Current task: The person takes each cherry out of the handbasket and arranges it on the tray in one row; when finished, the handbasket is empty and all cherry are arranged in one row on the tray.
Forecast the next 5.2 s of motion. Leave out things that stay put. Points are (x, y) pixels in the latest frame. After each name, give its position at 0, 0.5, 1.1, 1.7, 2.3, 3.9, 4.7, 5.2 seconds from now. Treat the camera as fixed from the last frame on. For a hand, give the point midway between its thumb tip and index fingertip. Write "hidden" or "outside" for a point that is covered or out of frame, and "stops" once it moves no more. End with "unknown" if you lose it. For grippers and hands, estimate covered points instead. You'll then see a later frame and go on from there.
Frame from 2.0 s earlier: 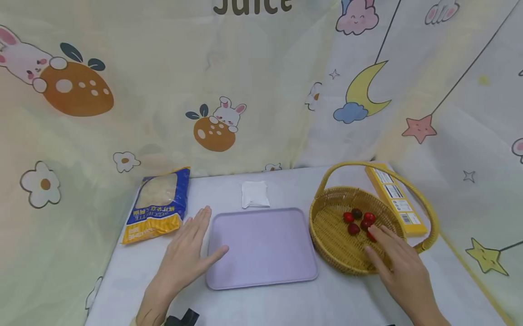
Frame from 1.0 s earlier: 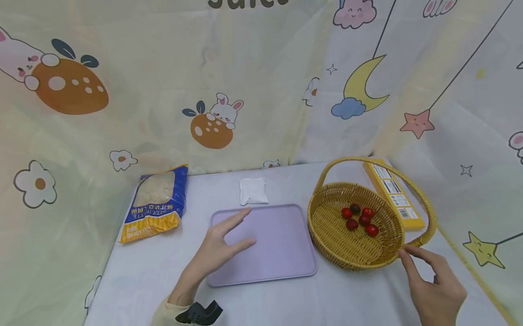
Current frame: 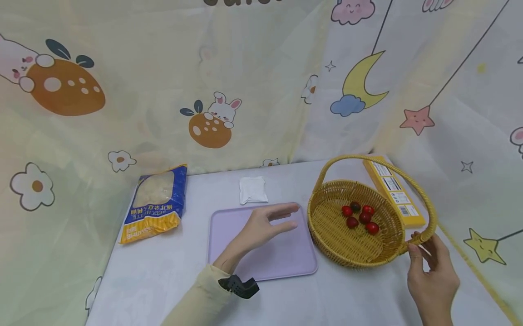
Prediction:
dark red cherry: (352, 222) (352, 222) (352, 222) (352, 222) (352, 222) hidden hidden (325, 220)
left hand: (299, 216) (326, 210) (354, 211) (359, 211) (362, 218) (360, 229) (360, 222) (331, 219)

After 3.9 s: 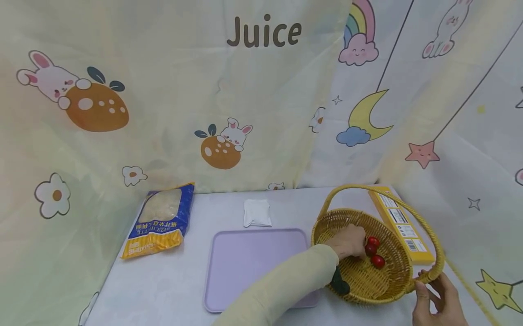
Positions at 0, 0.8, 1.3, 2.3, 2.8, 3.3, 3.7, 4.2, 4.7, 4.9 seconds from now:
dark red cherry: hidden hidden (329, 244) (234, 252) (223, 258) stops
left hand: (364, 257) (365, 250) (335, 244) (239, 254) (227, 259) (224, 262) (227, 258) (258, 239) (314, 229) (327, 227)

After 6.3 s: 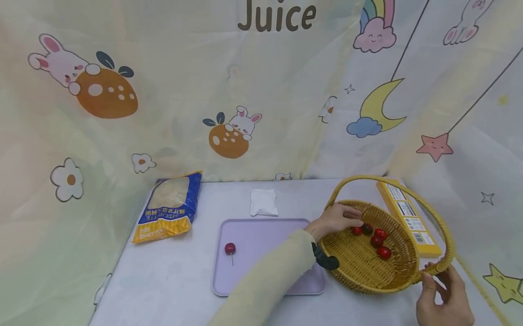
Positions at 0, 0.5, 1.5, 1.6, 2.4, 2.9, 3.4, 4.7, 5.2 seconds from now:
bright red cherry: (356, 230) (356, 230) (358, 230) (359, 229) (348, 223) (310, 220) (277, 228) (250, 245) (249, 251)
left hand: (366, 220) (366, 222) (364, 232) (365, 231) (353, 224) (314, 221) (281, 228) (255, 249) (290, 229)

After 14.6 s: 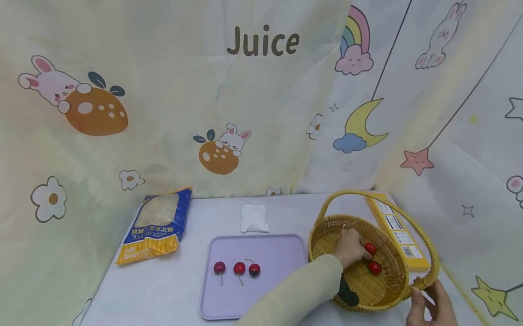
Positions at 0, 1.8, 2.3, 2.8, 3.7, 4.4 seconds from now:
red cherry: (367, 258) hidden (354, 245) (322, 238) (285, 248) (272, 257)

